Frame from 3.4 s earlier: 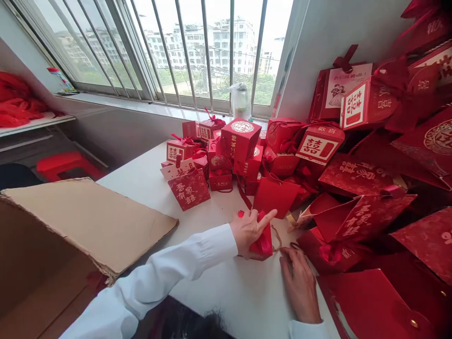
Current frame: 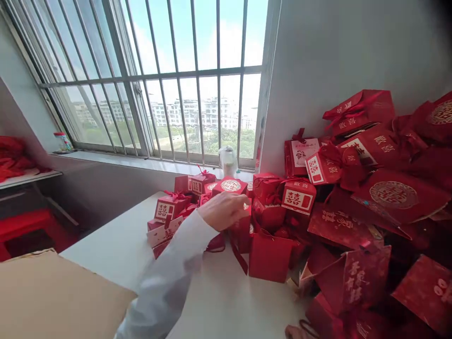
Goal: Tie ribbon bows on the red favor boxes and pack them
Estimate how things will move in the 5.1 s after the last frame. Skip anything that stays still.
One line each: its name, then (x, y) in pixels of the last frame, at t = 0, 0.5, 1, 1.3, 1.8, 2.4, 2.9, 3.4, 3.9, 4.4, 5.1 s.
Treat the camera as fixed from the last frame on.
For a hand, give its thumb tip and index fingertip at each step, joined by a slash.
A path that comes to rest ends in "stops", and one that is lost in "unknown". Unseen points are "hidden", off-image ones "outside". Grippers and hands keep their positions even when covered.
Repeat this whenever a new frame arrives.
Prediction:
red favor box with ribbon and round gold emblem: (231, 191) (230, 195) (246, 270) (268, 320) (267, 318) (267, 320) (257, 338) outside outside (258, 338) outside
left hand: (247, 212)/(250, 213) (240, 205)/(218, 180) (232, 285)/(234, 249) outside (244, 302)/(248, 287) outside/(260, 312) (239, 305)/(249, 304) (238, 313)/(250, 314) (241, 312)/(250, 312) (247, 312)/(255, 314) outside

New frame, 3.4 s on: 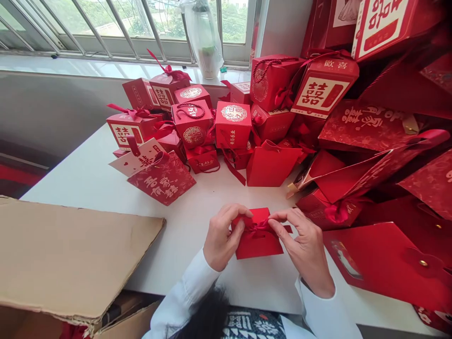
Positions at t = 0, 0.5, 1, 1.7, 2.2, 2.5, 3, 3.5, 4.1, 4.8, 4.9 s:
red favor box with ribbon and round gold emblem: (257, 234) (259, 233) (261, 233) (259, 236) (261, 239) (261, 238) (263, 231) (266, 199) (267, 196) stops
left hand: (239, 219)/(251, 218) (241, 218)/(251, 216) (247, 218)/(255, 217) (260, 238)/(251, 239) (237, 228)/(238, 237) (255, 245)/(248, 247) (252, 235)/(244, 240) (254, 202)/(248, 199) (246, 192)/(242, 196) (267, 183)/(260, 193) (269, 185)/(258, 196)
right hand: (271, 219)/(269, 225) (277, 230)/(276, 212) (365, 239)/(392, 220) (271, 229)/(271, 234) (279, 229)/(281, 212) (278, 232)/(278, 213) (281, 218)/(287, 200) (283, 192)/(288, 178) (283, 182)/(288, 170) (288, 195)/(284, 179) (289, 194)/(284, 179)

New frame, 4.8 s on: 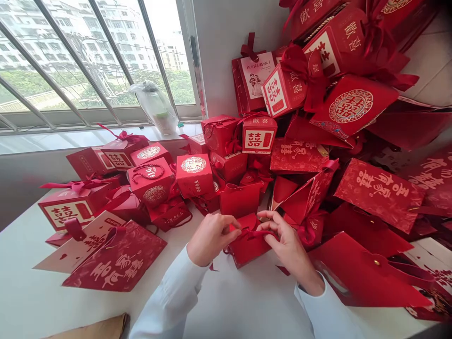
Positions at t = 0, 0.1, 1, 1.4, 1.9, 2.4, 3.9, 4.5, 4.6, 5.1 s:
red favor box with ribbon and round gold emblem: (249, 241) (248, 240) (244, 243) (245, 243) (245, 243) (247, 243) (246, 250) (249, 256) stops
left hand: (242, 229)/(238, 241) (244, 231)/(237, 245) (243, 239)/(239, 241) (235, 238)/(229, 243) (235, 241)/(228, 245) (235, 245)/(228, 251) (256, 244)/(259, 239) (255, 252)/(259, 245) (256, 252)/(260, 244) (252, 254)/(257, 248)
right hand: (264, 233)/(257, 217) (265, 232)/(257, 217) (253, 228)/(249, 220) (259, 229)/(251, 220) (259, 230)/(252, 219) (260, 230)/(254, 222) (264, 236)/(254, 223) (264, 242)/(257, 234) (264, 241)/(256, 233) (267, 247)/(264, 232)

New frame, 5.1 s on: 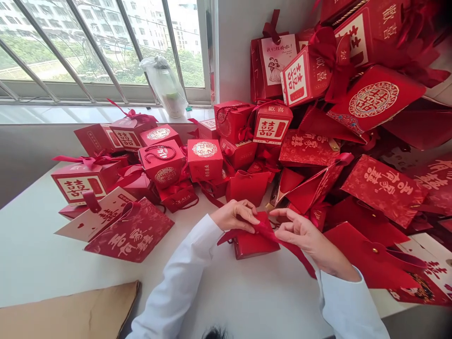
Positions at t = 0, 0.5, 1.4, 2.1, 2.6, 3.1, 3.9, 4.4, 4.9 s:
red favor box with ribbon and round gold emblem: (255, 236) (254, 237) (246, 242) (254, 238) stops
left hand: (260, 235)/(263, 231) (259, 236)/(255, 222) (254, 226)/(256, 223) (265, 224)/(253, 221) (265, 223)/(261, 219) (251, 218)/(259, 215) (252, 223)/(265, 207) (256, 228)/(261, 210) (253, 223)/(257, 210)
right hand: (275, 229)/(271, 217) (271, 215)/(262, 202) (260, 228)/(241, 225) (265, 231)/(266, 231) (263, 229)/(264, 235) (260, 231)/(264, 237) (255, 229)/(262, 233) stops

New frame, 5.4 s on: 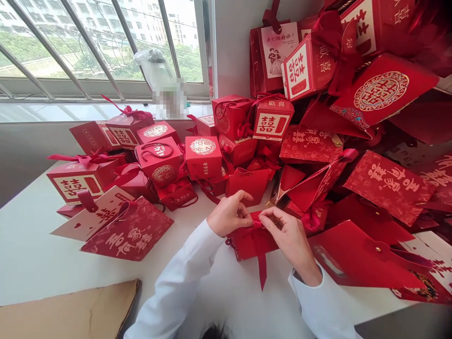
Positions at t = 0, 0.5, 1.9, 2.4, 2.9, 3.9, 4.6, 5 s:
left hand: (252, 223)/(253, 204) (235, 222)/(240, 211) (259, 230)/(253, 229) (257, 229)/(252, 230) (261, 225)/(253, 225) (249, 220)/(245, 218) (254, 220)/(239, 224) (249, 219)/(237, 223)
right hand: (261, 216)/(260, 221) (266, 220)/(267, 215) (267, 212)/(274, 200) (266, 211)/(275, 200) (266, 208)/(273, 199) (273, 212)/(274, 203) (268, 242)/(268, 229) (271, 247)/(269, 227)

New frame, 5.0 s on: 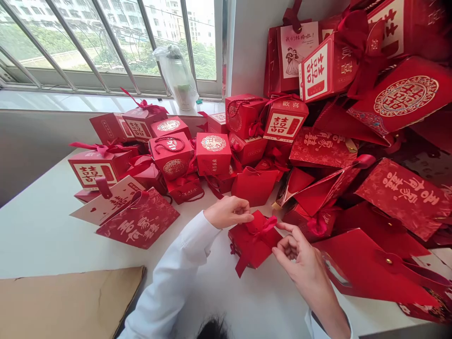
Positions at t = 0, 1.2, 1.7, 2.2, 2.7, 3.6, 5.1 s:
red favor box with ribbon and round gold emblem: (254, 241) (255, 242) (256, 244) (259, 246) (258, 246) (265, 243) (259, 245)
left hand: (254, 218)/(243, 220) (252, 222)/(251, 218) (241, 249)/(232, 254) (243, 252)/(235, 268) (243, 255)/(233, 274) (264, 232)/(264, 235) (245, 227)/(239, 221)
right hand: (275, 247)/(274, 228) (261, 215)/(265, 227) (262, 230)/(266, 233) (264, 228)/(270, 236) (262, 227)/(267, 234) (265, 224)/(264, 225) (285, 229)/(285, 220)

